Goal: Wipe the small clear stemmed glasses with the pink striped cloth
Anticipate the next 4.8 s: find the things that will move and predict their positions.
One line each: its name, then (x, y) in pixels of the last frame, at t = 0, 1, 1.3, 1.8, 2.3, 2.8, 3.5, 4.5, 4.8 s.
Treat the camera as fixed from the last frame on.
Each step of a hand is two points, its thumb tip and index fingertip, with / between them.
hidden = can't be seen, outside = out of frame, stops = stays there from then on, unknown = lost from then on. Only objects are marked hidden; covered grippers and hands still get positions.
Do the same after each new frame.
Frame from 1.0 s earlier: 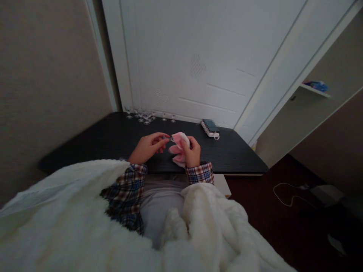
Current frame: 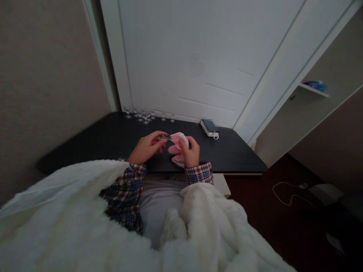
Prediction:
left hand: (168, 141)/(169, 137) (172, 148)/(168, 146) (172, 147)/(169, 143) (172, 148)/(168, 145) (171, 147)/(168, 148) (169, 146)/(166, 147) (170, 146)/(166, 147) (170, 142)/(165, 146) (170, 142)/(165, 146)

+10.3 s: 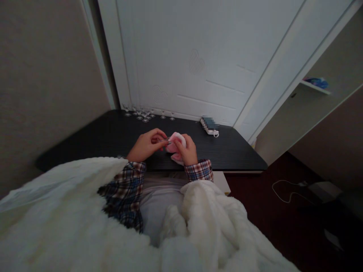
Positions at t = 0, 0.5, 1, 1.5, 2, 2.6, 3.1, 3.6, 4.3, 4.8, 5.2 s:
right hand: (175, 140)/(176, 140) (175, 141)/(177, 141) (175, 141)/(177, 141) (176, 141)/(176, 141) (176, 141)/(177, 142) (176, 141)/(177, 142) (176, 141)/(177, 142) (176, 141)/(177, 142) (178, 140)/(179, 142) (183, 139)/(182, 143) (183, 139)/(182, 142)

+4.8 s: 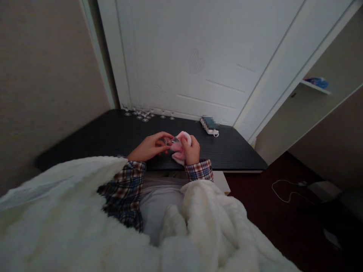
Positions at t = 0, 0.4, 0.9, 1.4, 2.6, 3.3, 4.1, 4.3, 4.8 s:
left hand: (172, 148)/(173, 139) (172, 147)/(172, 142) (171, 144)/(173, 141) (172, 144)/(170, 147) (171, 144)/(171, 145) (171, 144)/(171, 138) (168, 141)/(167, 139) (168, 141)/(166, 141) (170, 145)/(167, 144)

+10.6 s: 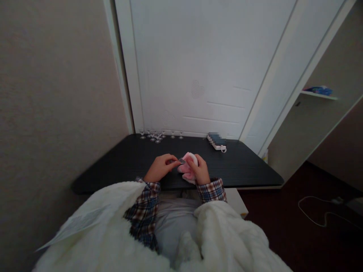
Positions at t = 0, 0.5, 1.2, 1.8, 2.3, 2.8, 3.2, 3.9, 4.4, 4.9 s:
left hand: (181, 163)/(179, 165) (181, 162)/(178, 166) (182, 164)/(179, 161) (182, 163)/(180, 161) (182, 161)/(180, 162) (181, 161)/(180, 163) (181, 160)/(180, 162) (179, 157)/(177, 154) (179, 158)/(176, 157) (180, 162)/(180, 163)

